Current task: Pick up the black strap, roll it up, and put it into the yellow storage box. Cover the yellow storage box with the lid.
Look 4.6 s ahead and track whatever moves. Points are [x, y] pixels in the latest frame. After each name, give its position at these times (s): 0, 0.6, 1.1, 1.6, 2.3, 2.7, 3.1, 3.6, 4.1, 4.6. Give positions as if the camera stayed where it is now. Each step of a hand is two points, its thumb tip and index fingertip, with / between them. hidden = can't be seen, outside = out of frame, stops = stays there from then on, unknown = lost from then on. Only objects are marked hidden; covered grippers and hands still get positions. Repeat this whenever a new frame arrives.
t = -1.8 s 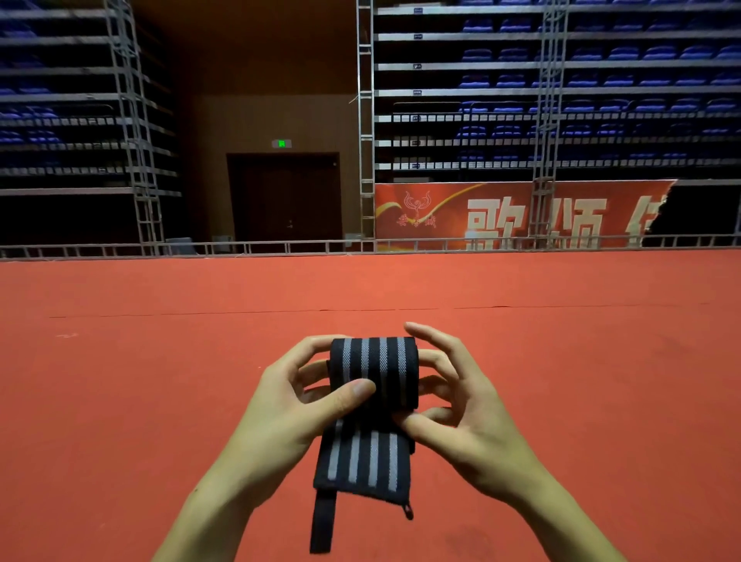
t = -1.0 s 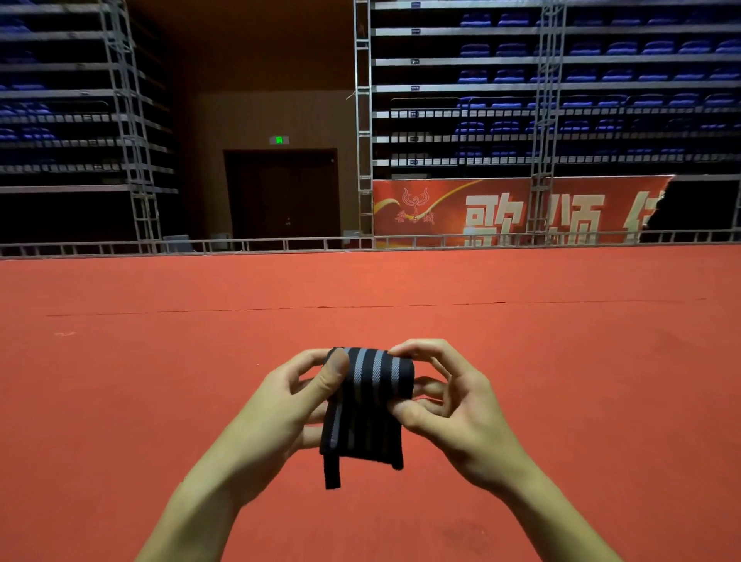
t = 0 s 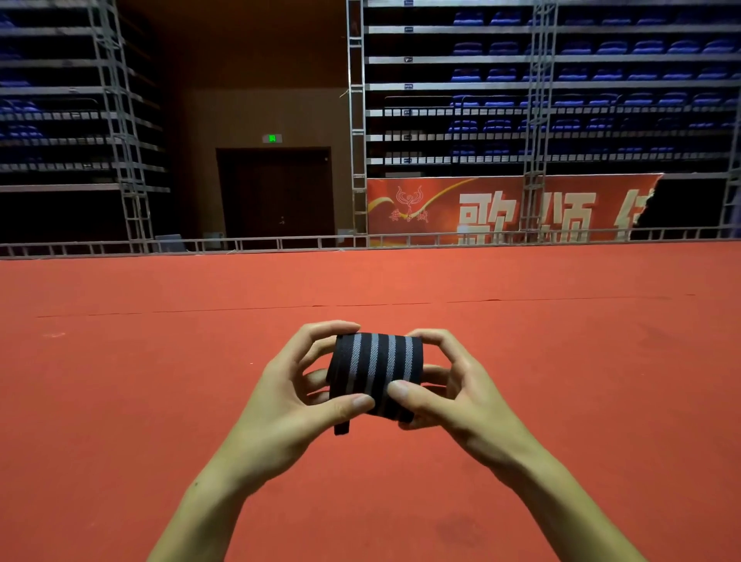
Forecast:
black strap with grey stripes: [375, 374] [615, 426] outside outside outside outside outside outside outside hidden
left hand: [367, 403]/[355, 333] [580, 460]/[542, 383] outside outside outside outside outside outside outside outside
right hand: [394, 387]/[403, 344] [599, 456]/[604, 374] outside outside outside outside outside outside outside outside

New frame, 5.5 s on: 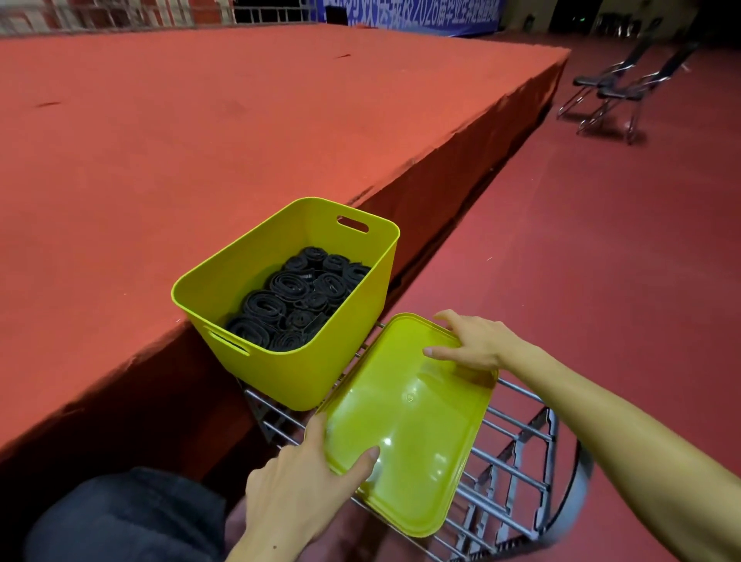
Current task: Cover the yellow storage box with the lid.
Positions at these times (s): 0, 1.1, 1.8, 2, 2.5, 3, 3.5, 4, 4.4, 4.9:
yellow plastic lid: [408, 415] [260, 115] [258, 194] [267, 221] [291, 254] [296, 267] [301, 270] [303, 264] [303, 273] [299, 273]
left hand: [379, 443]/[326, 406] [191, 235]/outside [219, 304]/[147, 222] [257, 344]/[188, 257] [272, 354]/[229, 296] [268, 326]/[231, 288] [257, 287]/[207, 247] [258, 278]/[213, 240] [256, 305]/[216, 267] [253, 304]/[210, 264]
right hand: [424, 351]/[436, 316] [430, 40]/outside [363, 110]/[369, 150] [358, 157]/[370, 176] [372, 209]/[377, 198] [390, 225]/[381, 210] [396, 218]/[383, 219] [389, 206]/[386, 213] [390, 213]/[385, 225] [364, 223]/[363, 210]

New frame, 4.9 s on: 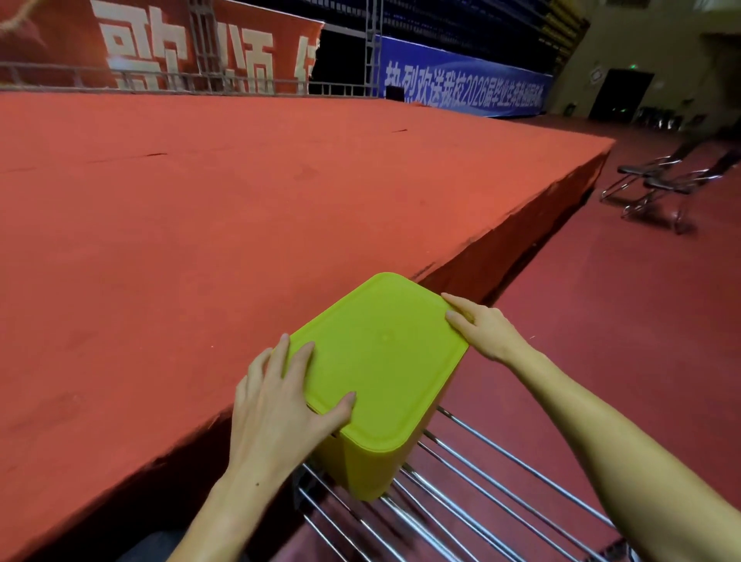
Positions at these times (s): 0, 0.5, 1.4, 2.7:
left hand: [354, 392]/[310, 340] [383, 412]/[324, 327] [400, 437]/[334, 338] [363, 400]/[319, 348]
right hand: [446, 312]/[442, 296] [423, 314]/[428, 282] [389, 309]/[388, 277] [380, 342]/[383, 307]

